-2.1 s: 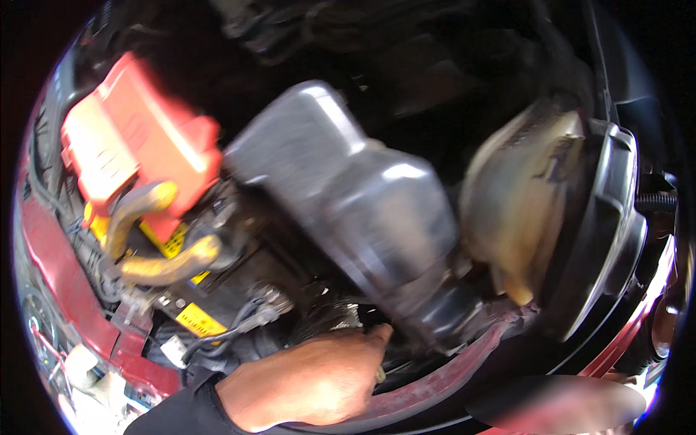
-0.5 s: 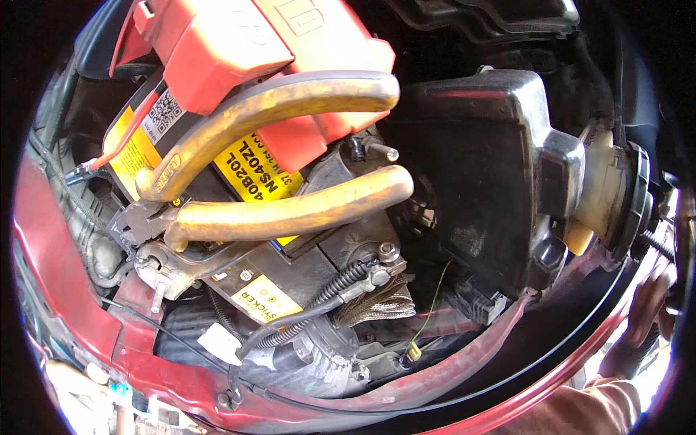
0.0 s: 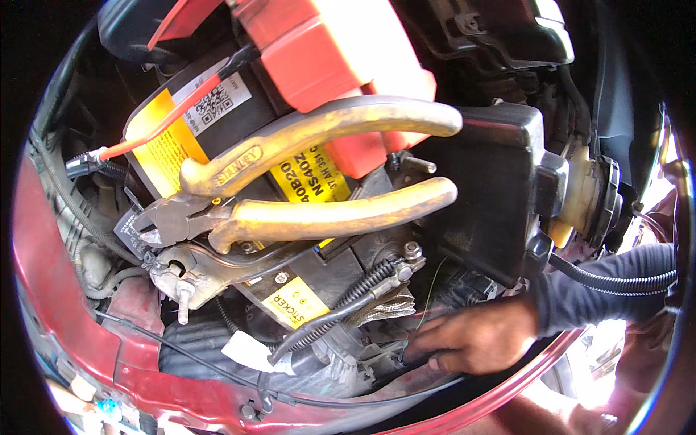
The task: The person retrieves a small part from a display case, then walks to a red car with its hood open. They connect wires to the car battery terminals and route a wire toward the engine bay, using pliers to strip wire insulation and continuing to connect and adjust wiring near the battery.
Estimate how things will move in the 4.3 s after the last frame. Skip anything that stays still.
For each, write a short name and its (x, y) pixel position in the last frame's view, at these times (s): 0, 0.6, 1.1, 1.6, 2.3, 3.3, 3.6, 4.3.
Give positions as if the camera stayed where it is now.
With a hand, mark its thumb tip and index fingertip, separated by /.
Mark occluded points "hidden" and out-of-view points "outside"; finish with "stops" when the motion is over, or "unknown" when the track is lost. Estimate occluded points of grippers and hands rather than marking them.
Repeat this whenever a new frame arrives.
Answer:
small grey bulb socket with wired connector: hidden hidden hidden hidden (399, 351) (410, 352) (412, 355) (421, 377)
left hand: outside outside outside outside outside (424, 381)/(403, 337) (428, 379)/(410, 339) (435, 375)/(418, 360)
right hand: (429, 365)/(408, 355) (417, 355)/(406, 352) (410, 354)/(397, 353) (423, 345)/(416, 341) (426, 366)/(408, 335) (425, 368)/(410, 339) (433, 356)/(417, 339) (477, 389)/(459, 373)

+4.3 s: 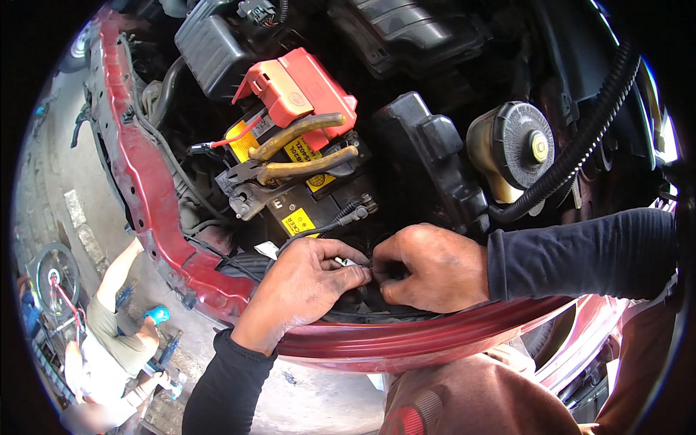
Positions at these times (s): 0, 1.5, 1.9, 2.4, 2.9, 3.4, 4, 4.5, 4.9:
small grey bulb socket with wired connector: (350, 265) (357, 267) (366, 265) (368, 267) (362, 261) (350, 270) (347, 268) (370, 265) (364, 261)
left hand: (364, 273)/(363, 268) (346, 277)/(353, 255) (345, 274)/(347, 255) (344, 272)/(344, 259) (356, 276)/(351, 256) (350, 286)/(352, 265) (354, 283)/(351, 264) (362, 259)/(353, 259) (355, 256)/(351, 260)
right hand: (390, 290)/(387, 281) (387, 280)/(376, 269) (399, 270)/(381, 263) (399, 273)/(380, 268) (390, 274)/(375, 263) (378, 277)/(356, 253) (388, 285)/(383, 277) (413, 302)/(411, 303) (414, 301)/(418, 282)

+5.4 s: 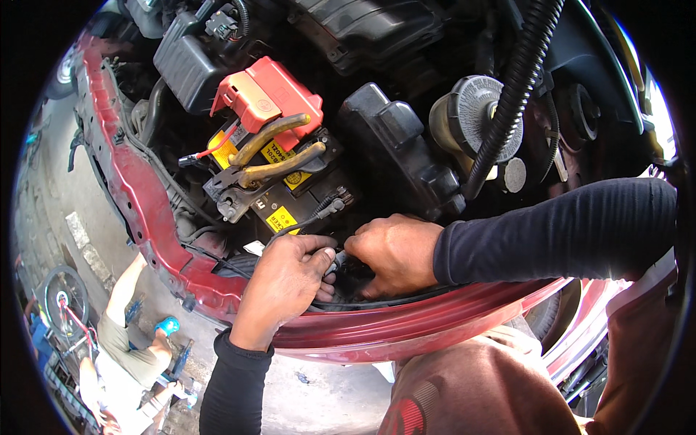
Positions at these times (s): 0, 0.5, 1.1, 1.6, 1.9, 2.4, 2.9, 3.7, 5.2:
small grey bulb socket with wired connector: (337, 261) (336, 266) (332, 248) (336, 241) (337, 252) (327, 266) (322, 265) (334, 256) (332, 260)
left hand: (332, 250)/(336, 250) (334, 279)/(343, 249) (339, 262)/(336, 256) (336, 254)/(348, 231) (346, 269)/(352, 244) (334, 283)/(343, 266) (324, 282)/(341, 243) (340, 274)/(323, 238) (336, 285)/(339, 259)
right hand: (366, 279)/(358, 256) (362, 272)/(350, 261) (429, 290)/(409, 272) (570, 321)/(554, 321) (547, 312)/(556, 315) (551, 318)/(548, 307) (386, 281)/(373, 267) (361, 266)/(364, 259) (352, 260)/(354, 263)

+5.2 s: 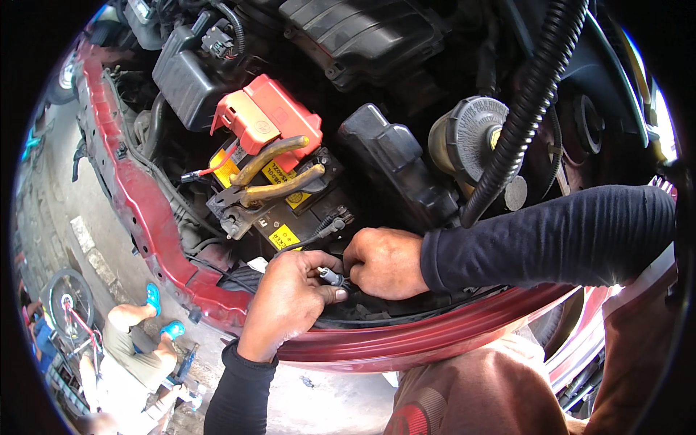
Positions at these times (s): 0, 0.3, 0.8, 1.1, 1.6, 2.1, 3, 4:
left hand: (336, 300)/(339, 275) (342, 293)/(340, 273) (342, 293)/(338, 280) (349, 288)/(343, 283) (340, 307)/(326, 305) (345, 308)/(333, 301) (338, 311)/(328, 311) (334, 302)/(323, 305)
right hand: (351, 278)/(354, 279) (375, 288)/(350, 261) (369, 299)/(355, 276) (360, 301)/(356, 276) (354, 319)/(351, 285) (351, 314)/(351, 287) (350, 318)/(346, 289) (351, 312)/(348, 290)

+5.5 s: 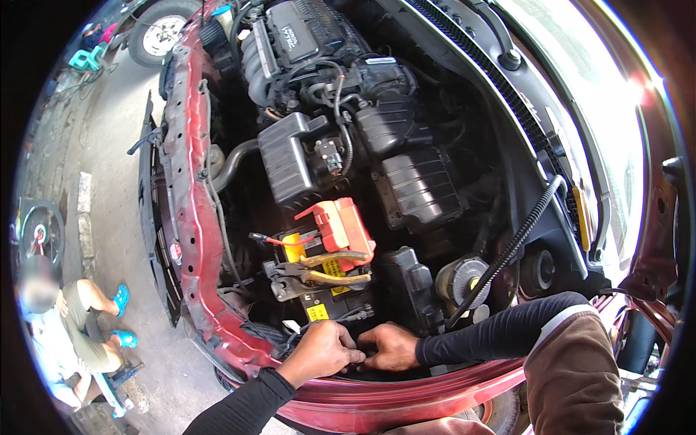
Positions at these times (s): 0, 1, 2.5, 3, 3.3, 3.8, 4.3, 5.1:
left hand: (362, 357)/(351, 356) (360, 352)/(354, 348) (360, 357)/(362, 341) stops
right hand: (360, 364)/(365, 353) (371, 362)/(368, 342) (373, 361)/(364, 350) (368, 355)/(363, 356) (378, 353)/(364, 356) (366, 358)/(360, 358) (364, 355)/(359, 359) (362, 354)/(362, 357)

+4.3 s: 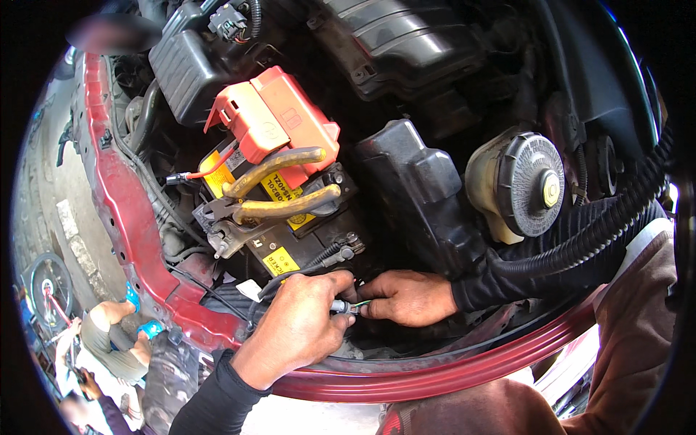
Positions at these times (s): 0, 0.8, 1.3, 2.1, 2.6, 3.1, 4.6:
right hand: (360, 315)/(358, 313) (357, 311)/(361, 310) (362, 310)/(361, 307) (371, 304)/(371, 302) (370, 313)/(369, 306) (366, 309)/(368, 306) (382, 310)/(364, 299)

